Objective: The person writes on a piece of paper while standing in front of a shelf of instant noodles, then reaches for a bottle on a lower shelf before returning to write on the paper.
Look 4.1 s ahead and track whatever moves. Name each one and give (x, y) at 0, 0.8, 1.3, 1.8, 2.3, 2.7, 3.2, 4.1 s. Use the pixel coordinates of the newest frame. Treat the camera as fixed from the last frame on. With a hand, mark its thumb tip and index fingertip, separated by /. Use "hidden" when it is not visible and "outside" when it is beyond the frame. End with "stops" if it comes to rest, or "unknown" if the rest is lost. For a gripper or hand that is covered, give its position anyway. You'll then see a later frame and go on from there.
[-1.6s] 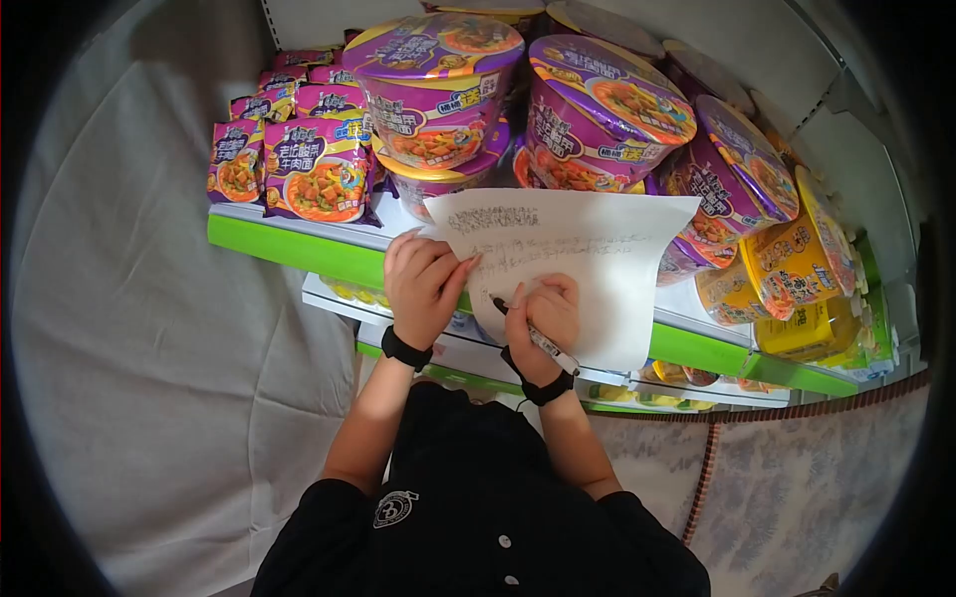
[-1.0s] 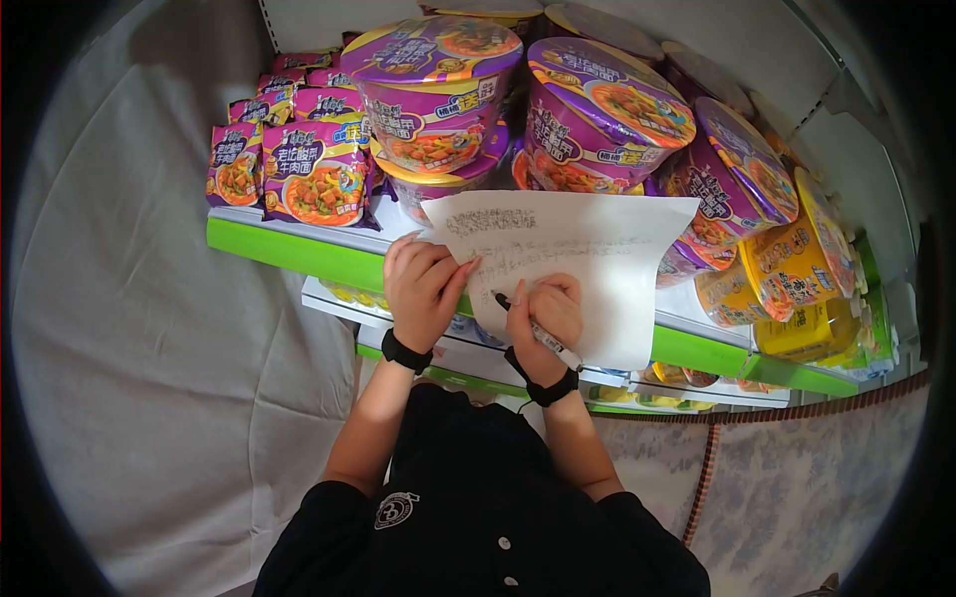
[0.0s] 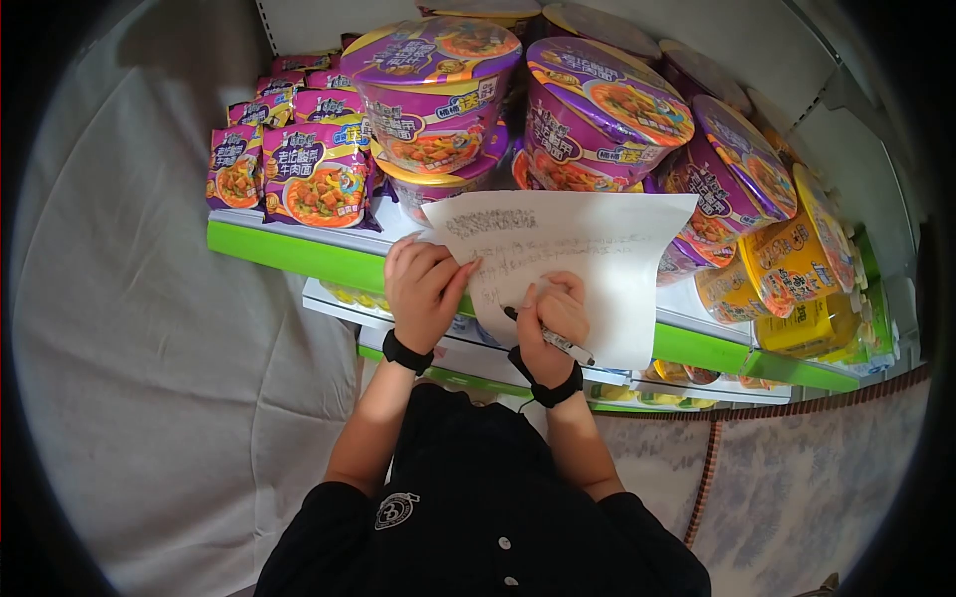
black and white pen: (550, 337) (556, 327) (560, 330) (553, 325) (557, 332) (556, 336) (573, 327) (567, 329)
right hand: (528, 292)/(538, 325) (536, 284)/(544, 317) (539, 284)/(548, 317) (537, 285)/(544, 315) (537, 288)/(545, 320) (538, 294)/(547, 322) (542, 287)/(551, 314) (548, 286)/(557, 316)

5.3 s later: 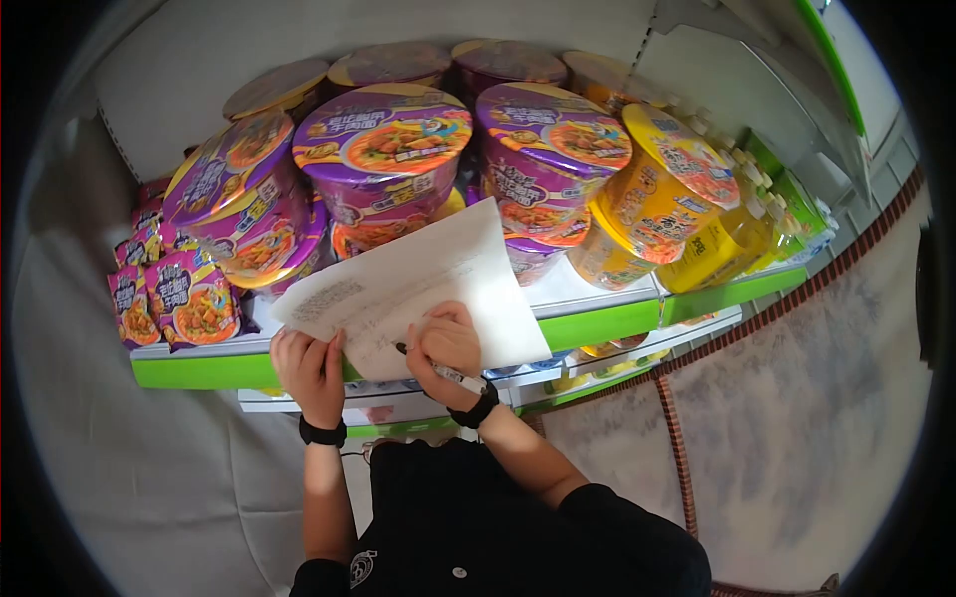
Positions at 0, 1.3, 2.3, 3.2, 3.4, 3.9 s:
black and white pen: (441, 369) (446, 364) (459, 357) stops
right hand: (415, 331)/(433, 359) (418, 328)/(432, 357) (425, 325)/(444, 353) (432, 318)/(446, 346) stops

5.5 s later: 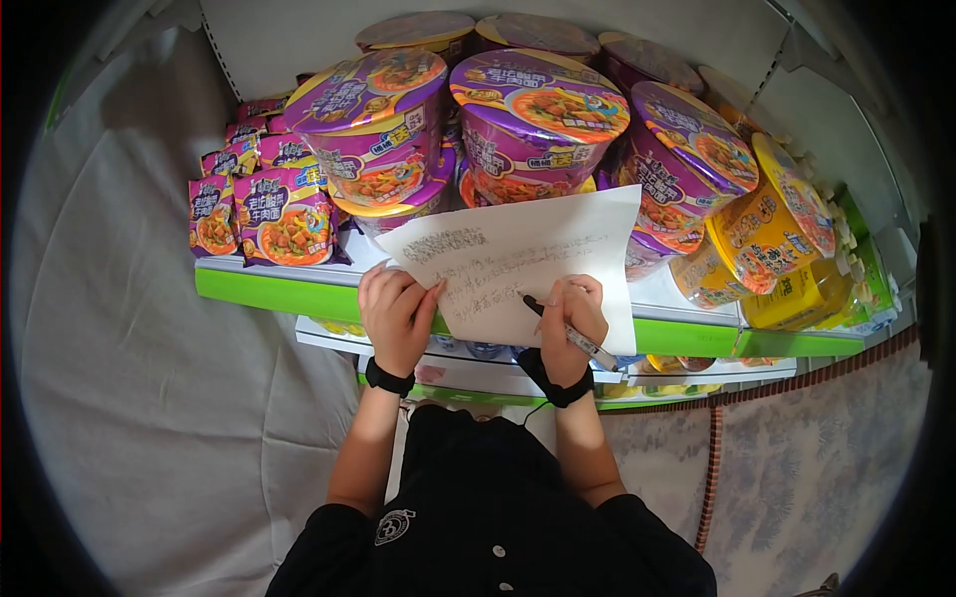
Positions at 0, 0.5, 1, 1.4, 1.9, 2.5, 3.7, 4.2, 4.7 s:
black and white pen: (571, 333) (572, 334) (593, 334) (580, 339) (581, 340) (582, 339) (591, 337) stops
right hand: (551, 290)/(555, 318) (554, 289)/(556, 320) (569, 297)/(576, 321) (559, 298)/(562, 324) (564, 296)/(565, 325) (567, 299)/(567, 323) (578, 299)/(572, 313) (589, 292)/(576, 310) (588, 294)/(577, 309)

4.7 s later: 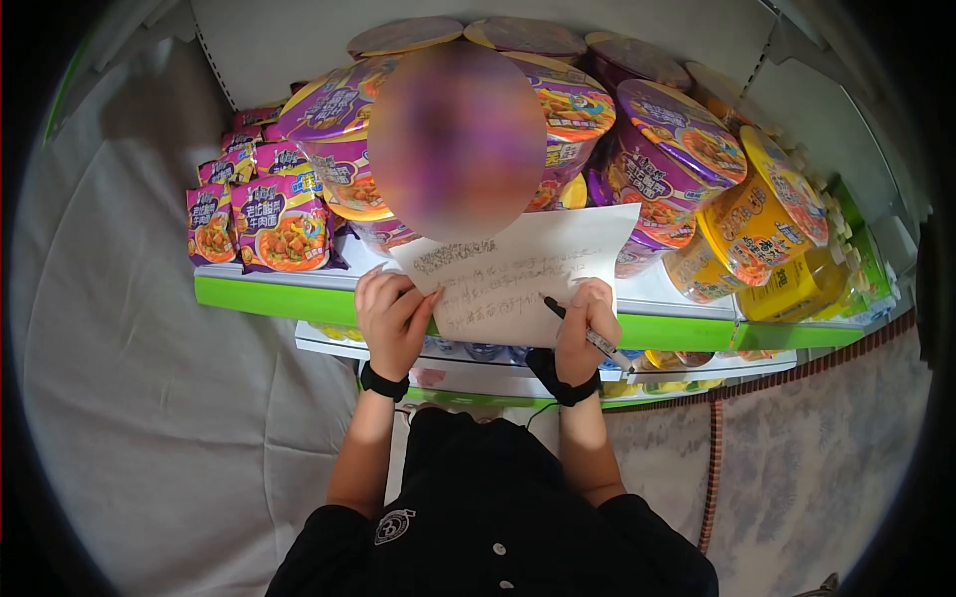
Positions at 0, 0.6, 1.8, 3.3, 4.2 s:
black and white pen: (590, 336) (590, 338) (605, 338) (624, 334) (599, 338)
right hand: (580, 291)/(570, 306) (575, 290)/(571, 320) (593, 293)/(585, 315) (632, 301)/(614, 318) (555, 290)/(572, 313)

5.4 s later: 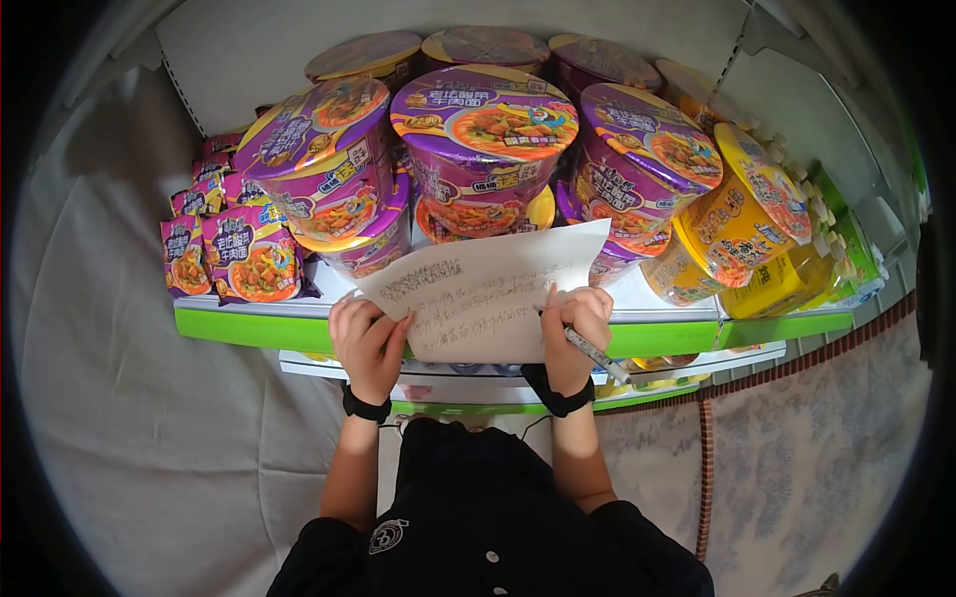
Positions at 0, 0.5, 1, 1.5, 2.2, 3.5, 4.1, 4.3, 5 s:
black and white pen: (583, 345) (587, 345) (590, 345) (591, 345) (592, 343) (596, 347) (602, 348) (600, 343) (612, 345)
right hand: (549, 296)/(562, 326) (554, 295)/(565, 324) (557, 293)/(565, 326) (557, 293)/(566, 327) (562, 289)/(568, 322) (570, 289)/(570, 321) (578, 290)/(574, 317) (573, 291)/(569, 312) (588, 292)/(584, 321)

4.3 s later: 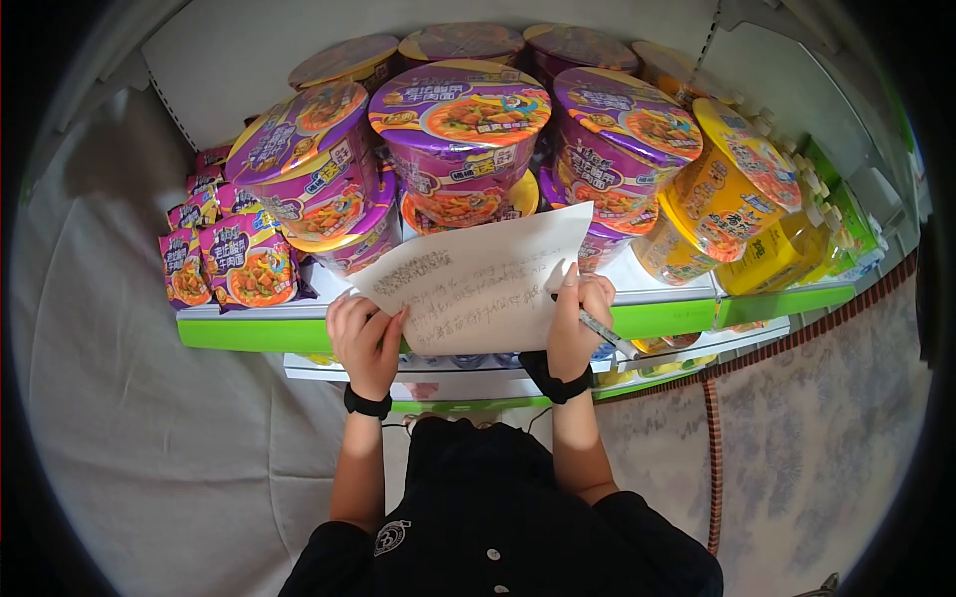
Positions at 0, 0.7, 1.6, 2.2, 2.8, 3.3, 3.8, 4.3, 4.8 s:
white sheet of paper: (482, 291) (482, 287) (503, 381) (429, 482) (384, 500) (414, 547) (442, 528) (450, 498) (375, 462)
black and white pen: (595, 325) (607, 327) (593, 437) (527, 512) (493, 509) (508, 511) (540, 503) (560, 479) (346, 494)
left hand: (405, 314)/(391, 314) (404, 314)/(391, 314) (402, 402)/(414, 391) (360, 463)/(372, 463) (328, 503)/(332, 499) (376, 561)/(376, 546) (399, 531)/(409, 516) (399, 488)/(416, 473) (327, 466)/(344, 451)
right hand: (563, 276)/(562, 297) (579, 276)/(577, 304) (586, 414)/(597, 392) (511, 493)/(502, 484) (462, 481)/(462, 491) (475, 493)/(494, 496) (499, 484)/(524, 482) (530, 456)/(546, 454) (332, 483)/(316, 474)

